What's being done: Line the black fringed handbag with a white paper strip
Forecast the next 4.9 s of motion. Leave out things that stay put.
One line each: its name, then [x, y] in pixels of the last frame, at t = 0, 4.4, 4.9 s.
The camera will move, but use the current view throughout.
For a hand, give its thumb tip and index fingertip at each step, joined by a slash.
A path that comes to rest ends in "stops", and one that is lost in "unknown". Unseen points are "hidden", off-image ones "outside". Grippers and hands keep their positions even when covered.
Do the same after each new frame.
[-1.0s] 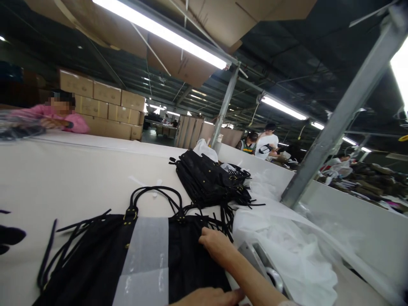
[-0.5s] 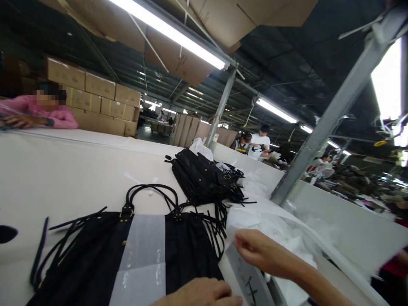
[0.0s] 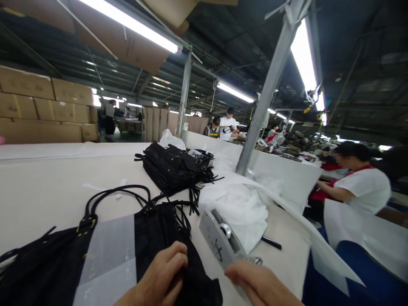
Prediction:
black fringed handbag: [112, 262] [112, 262] [80, 271]

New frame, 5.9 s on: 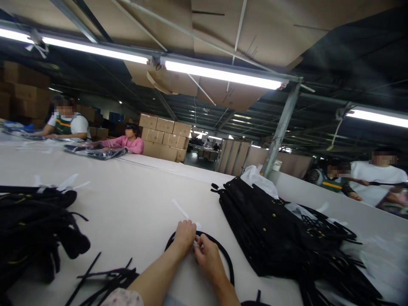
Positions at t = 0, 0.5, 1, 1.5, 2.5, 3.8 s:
black fringed handbag: [131, 287] [156, 288] [157, 285] [157, 283] [162, 284] [161, 286]
small white paper strip: [197, 232] [200, 234] [203, 226] [205, 220] [221, 211] [219, 213]
left hand: [197, 236]/[195, 229] [201, 225]/[196, 228] [206, 221]/[199, 226] [208, 215]/[206, 217] [215, 214]/[215, 217] [215, 214]/[212, 219]
right hand: [198, 247]/[198, 250] [204, 245]/[198, 245] [205, 243]/[197, 238] [205, 238]/[198, 232] [224, 215]/[222, 221] [222, 214]/[224, 216]

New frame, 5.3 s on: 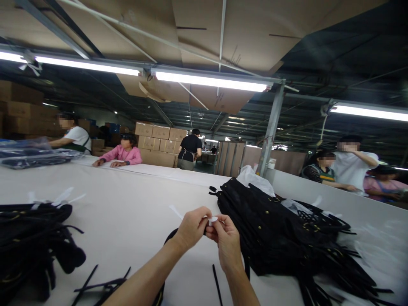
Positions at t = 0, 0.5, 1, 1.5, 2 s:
left hand: [205, 219]/[210, 221] [204, 219]/[208, 224] [210, 225]/[214, 232] [209, 240]/[219, 233] [200, 219]/[205, 217]
right hand: [214, 216]/[214, 220] [217, 214]/[213, 216] [221, 214]/[218, 220] [225, 212]/[221, 218] [212, 217]/[206, 220]

